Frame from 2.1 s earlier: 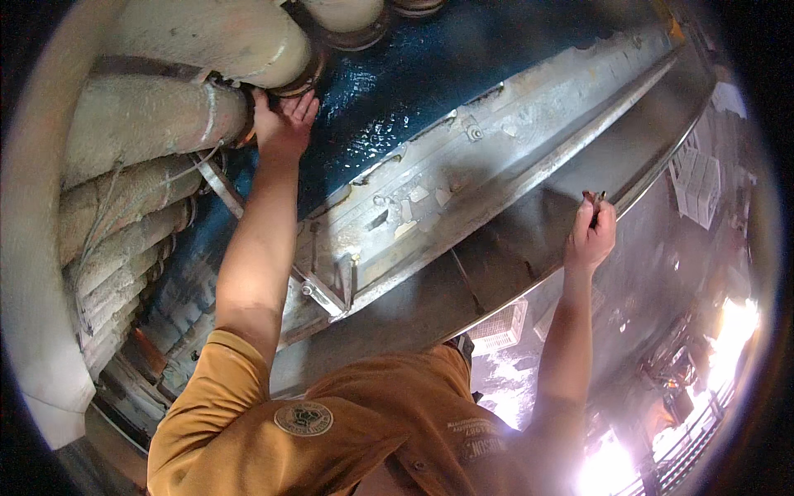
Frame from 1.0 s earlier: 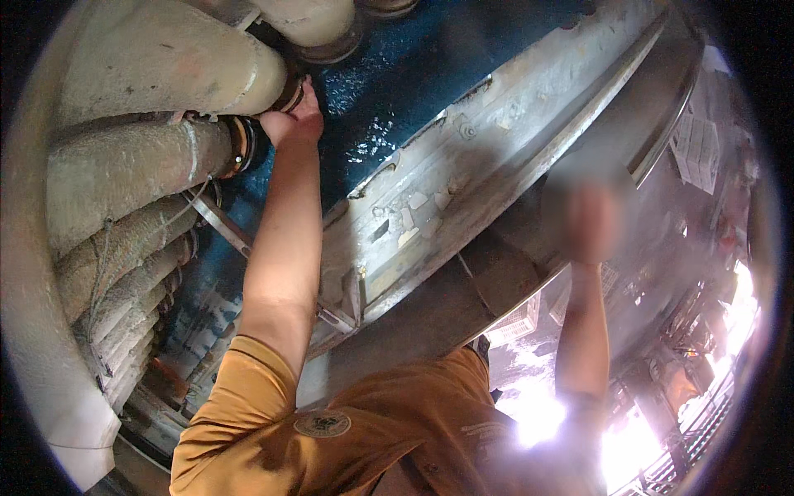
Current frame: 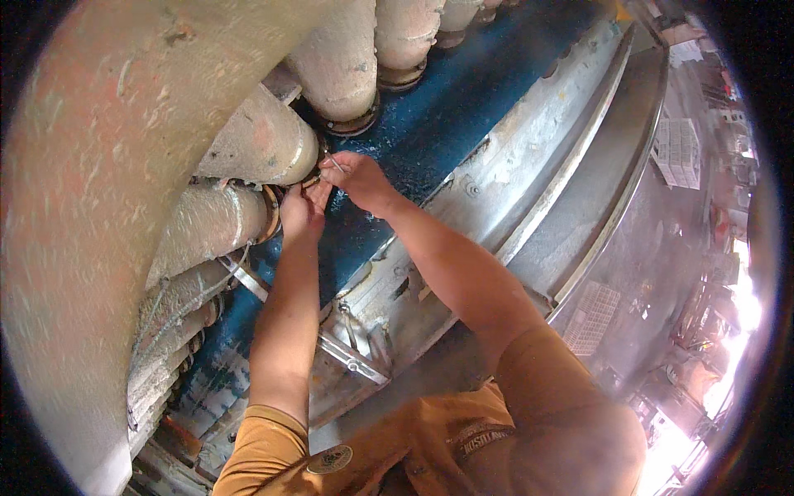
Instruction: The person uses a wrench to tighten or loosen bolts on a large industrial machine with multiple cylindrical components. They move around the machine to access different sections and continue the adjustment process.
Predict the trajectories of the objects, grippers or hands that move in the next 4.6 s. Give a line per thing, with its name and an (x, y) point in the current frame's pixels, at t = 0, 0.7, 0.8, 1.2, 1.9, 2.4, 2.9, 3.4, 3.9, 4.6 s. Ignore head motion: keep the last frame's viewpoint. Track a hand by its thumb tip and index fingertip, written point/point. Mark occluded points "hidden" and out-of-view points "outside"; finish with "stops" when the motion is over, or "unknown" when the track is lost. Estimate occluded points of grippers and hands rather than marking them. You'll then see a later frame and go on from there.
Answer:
small metal wrench: (336, 165) (328, 162) (327, 168) (336, 173) (324, 174) stops

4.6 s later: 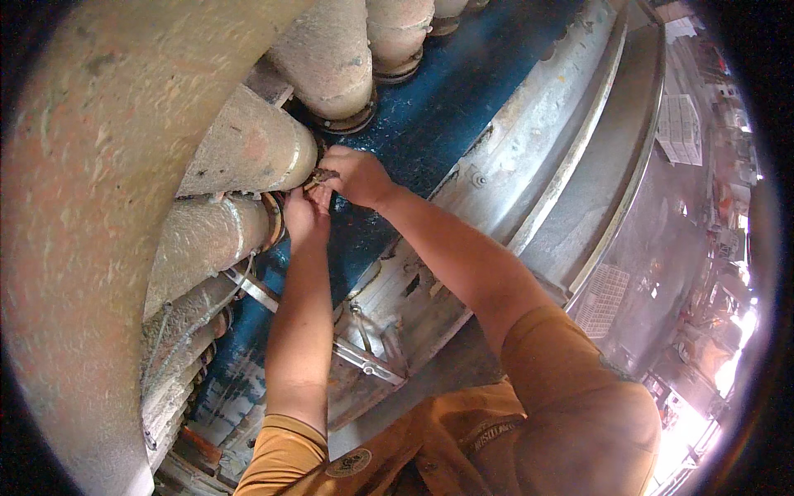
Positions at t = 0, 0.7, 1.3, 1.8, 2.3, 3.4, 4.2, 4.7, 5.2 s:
small metal wrench: (324, 175) (325, 172) (326, 174) (325, 175) (327, 175) (349, 172) (323, 177) (314, 184) (326, 178)
right hand: (323, 180)/(323, 168) (321, 178)/(325, 168) (320, 183)/(327, 169) (322, 180)/(325, 167) (321, 181)/(328, 169) (343, 178)/(357, 174) (321, 175)/(342, 175) (321, 190)/(319, 190) (326, 175)/(337, 183)

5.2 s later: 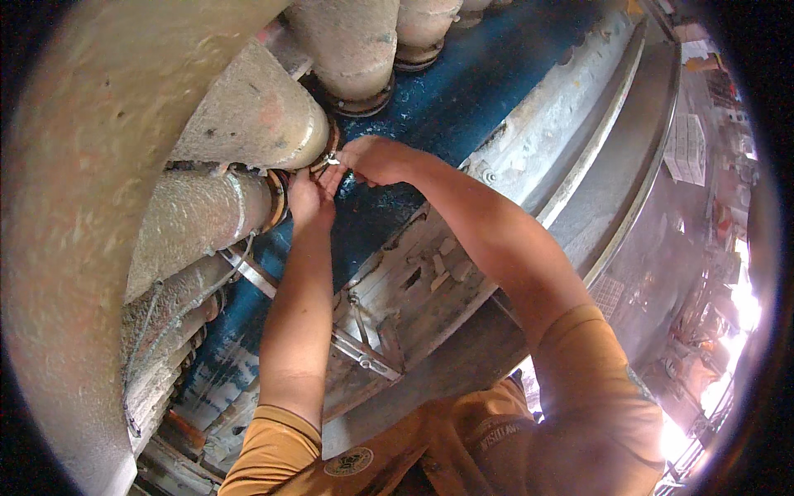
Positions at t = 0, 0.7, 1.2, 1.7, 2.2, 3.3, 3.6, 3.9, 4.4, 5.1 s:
right hand: (337, 157)/(346, 166) (330, 155)/(346, 155) (335, 166)/(331, 184) (329, 157)/(341, 162) (337, 164)/(339, 179) (330, 155)/(342, 164) (331, 155)/(338, 171) (330, 159)/(324, 175) (328, 158)/(338, 165) (332, 160)/(340, 163)

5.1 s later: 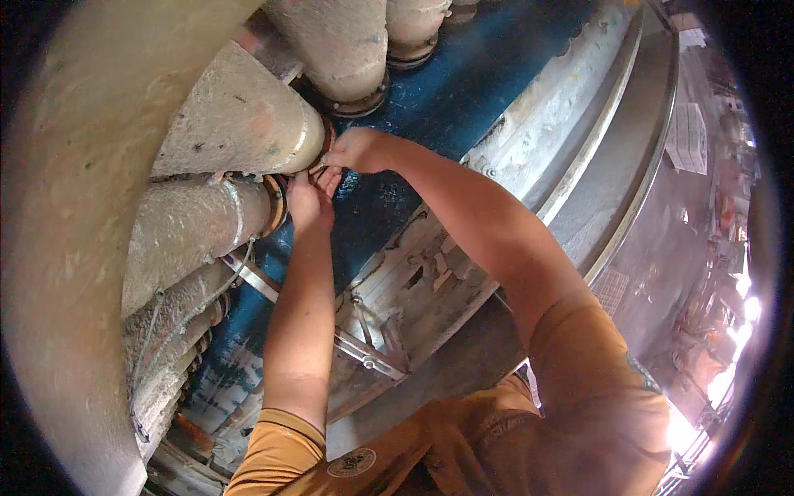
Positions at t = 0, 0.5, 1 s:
right hand: (327, 163)/(336, 165) (328, 167)/(325, 178) (325, 163)/(338, 162)

